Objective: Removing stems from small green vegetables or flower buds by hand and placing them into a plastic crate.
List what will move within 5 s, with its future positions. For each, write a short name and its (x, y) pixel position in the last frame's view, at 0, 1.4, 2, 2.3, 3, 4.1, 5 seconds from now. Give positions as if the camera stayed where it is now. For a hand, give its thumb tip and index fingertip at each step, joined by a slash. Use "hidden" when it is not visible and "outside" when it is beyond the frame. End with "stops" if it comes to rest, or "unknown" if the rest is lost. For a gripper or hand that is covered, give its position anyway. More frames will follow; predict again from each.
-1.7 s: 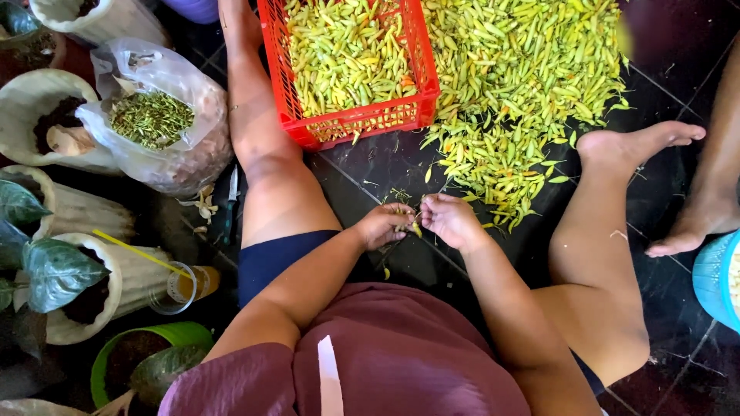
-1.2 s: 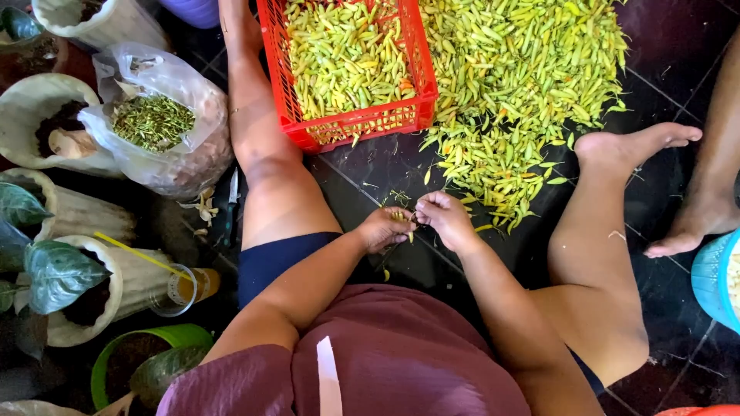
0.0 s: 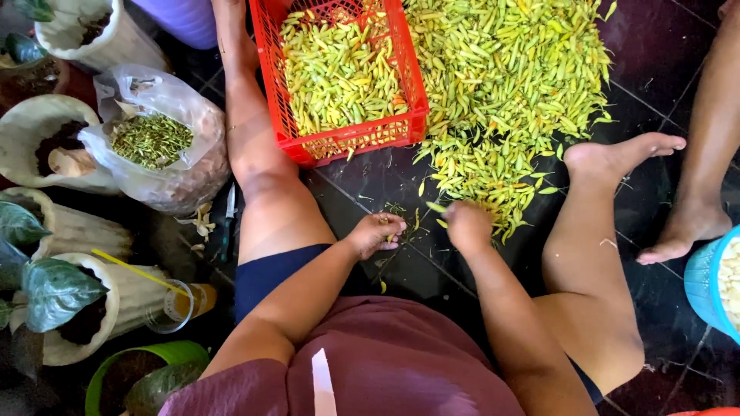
left hand: (404, 225)/(402, 221) (406, 228)/(400, 226) (401, 229)/(399, 226) (400, 226)/(410, 219) (399, 208)/(398, 215) (399, 219)/(397, 220) (373, 100)/(336, 79)
right hand: (447, 216)/(453, 218) (407, 224)/(406, 225) (405, 220)/(410, 224) (442, 220)/(447, 218) (408, 226)/(402, 223) (401, 233)/(405, 228) (458, 222)/(457, 222)

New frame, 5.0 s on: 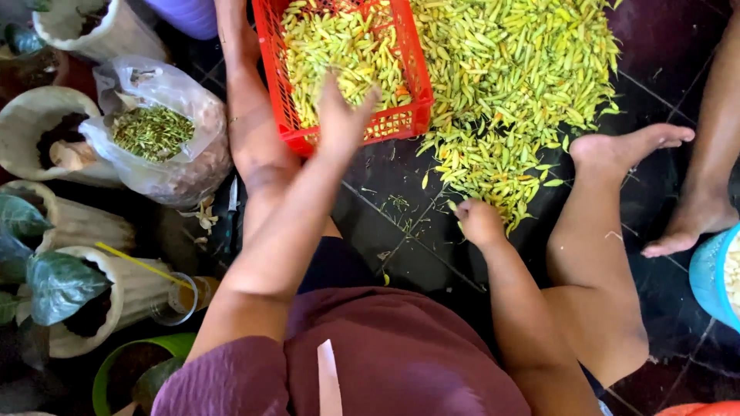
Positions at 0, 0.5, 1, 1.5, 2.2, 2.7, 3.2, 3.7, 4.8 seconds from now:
handful of small green chilies: hidden (412, 226) (399, 229) (409, 226) (404, 227) (397, 215) (385, 218) (402, 212) (396, 206)
left hand: (376, 90)/(338, 69) (416, 227)/(415, 224) (409, 221)/(408, 215) (410, 217)/(411, 218) (423, 230)/(416, 223) (395, 204)/(396, 203) (393, 205)/(393, 204) (409, 219)/(405, 213) (405, 207)/(402, 203)
right hand: (461, 215)/(461, 215) (415, 231)/(424, 233) (456, 230)/(467, 228) (420, 232)/(419, 233) (437, 231)/(439, 226) (410, 228)/(410, 227) (427, 182)/(431, 181) (407, 206)/(406, 203) (409, 207)/(414, 215)

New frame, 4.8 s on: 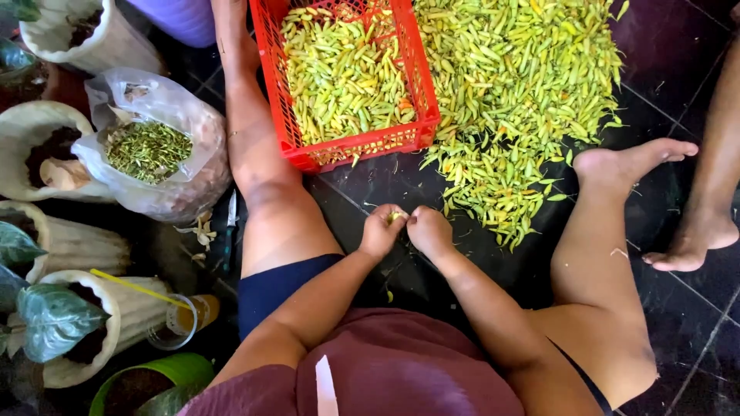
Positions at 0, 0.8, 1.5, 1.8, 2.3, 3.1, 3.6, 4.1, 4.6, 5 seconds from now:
handful of small green chilies: hidden hidden hidden (408, 214) (404, 221) (406, 219) (398, 214) (389, 208) (396, 222) (403, 228)
left hand: (406, 218)/(403, 213) (415, 237)/(410, 227) (389, 124)/(345, 73) (417, 220)/(408, 215) (408, 226)/(408, 217) (409, 222)/(408, 219) (400, 216)/(400, 214) (390, 206)/(391, 206) (408, 228)/(407, 223) (408, 240)/(406, 235)
right hand: (410, 217)/(415, 225) (413, 221)/(410, 221) (438, 210)/(437, 207) (415, 210)/(416, 209) (468, 199)/(484, 196) (417, 229)/(415, 230) (403, 231)/(405, 234) (412, 236)/(412, 238) (425, 218)/(430, 214) (408, 224)/(412, 225)

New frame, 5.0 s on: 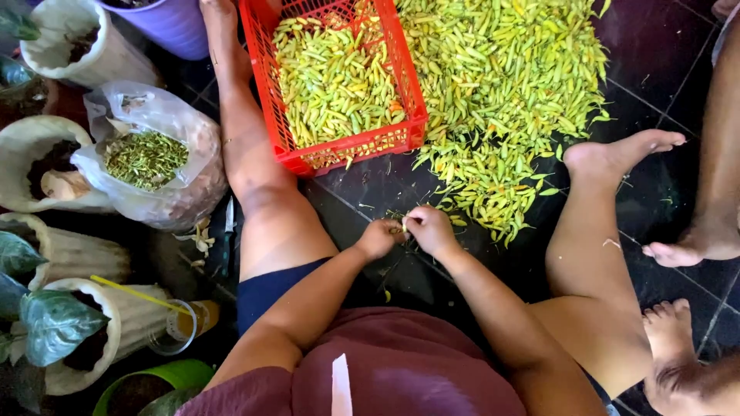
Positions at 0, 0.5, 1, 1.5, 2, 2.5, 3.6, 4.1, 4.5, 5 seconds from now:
handful of small green chilies: (400, 228) (388, 220) (391, 221) (392, 232) (387, 230) (385, 233) (393, 219) (394, 214) hidden hidden
left hand: (406, 239)/(404, 235) (392, 227)/(395, 218) (401, 229)/(400, 223) (401, 236)/(401, 235) (388, 205)/(396, 217) (396, 214)/(395, 216) (398, 226)/(399, 218) (403, 221)/(403, 214) (379, 99)/(330, 60) (400, 216)/(401, 215)
right hand: (404, 222)/(408, 224) (429, 219)/(431, 218) (402, 222)/(402, 227) (426, 217)/(427, 215) (396, 233)/(400, 226) (452, 224)/(454, 221) (415, 222)/(415, 214) (422, 218)/(420, 214) (448, 210)/(450, 210) (406, 224)/(404, 227)

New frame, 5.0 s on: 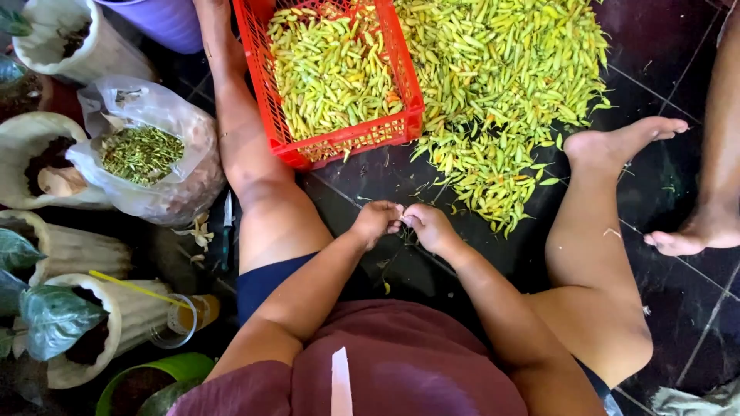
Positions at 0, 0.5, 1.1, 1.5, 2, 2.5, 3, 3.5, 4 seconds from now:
left hand: (401, 209)/(402, 209) (402, 219)/(402, 219) (407, 219)/(405, 215) (404, 212)/(402, 216) (397, 213)/(400, 213) (404, 213)/(400, 209) (413, 224)/(412, 221) (358, 99)/(332, 79) (413, 208)/(413, 195)
right hand: (407, 218)/(405, 221) (455, 205)/(458, 203) (421, 212)/(422, 209) (409, 222)/(411, 225) (451, 205)/(453, 204) (440, 210)/(443, 207) (418, 214)/(416, 216) (484, 194)/(479, 190) (471, 210)/(475, 203)

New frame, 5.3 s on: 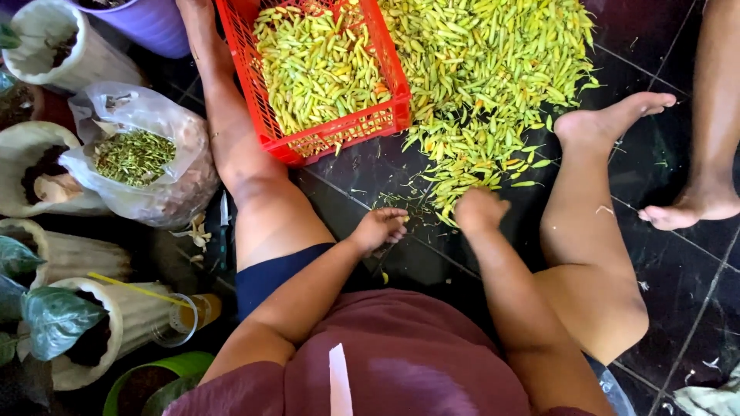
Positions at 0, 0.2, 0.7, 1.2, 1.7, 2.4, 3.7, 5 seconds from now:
left hand: (401, 220)/(405, 213) (401, 218)/(408, 215) (407, 229)/(402, 234) (403, 219)/(404, 218) (392, 201)/(396, 209) (402, 216)/(402, 214) (402, 207)/(397, 210) (407, 230)/(405, 225)
right hand: (466, 203)/(470, 204) (475, 210)/(479, 214) (404, 214)/(409, 216) (440, 209)/(442, 216) (403, 218)/(399, 215) (449, 217)/(459, 215) (407, 209)/(415, 214) (410, 214)/(410, 215)

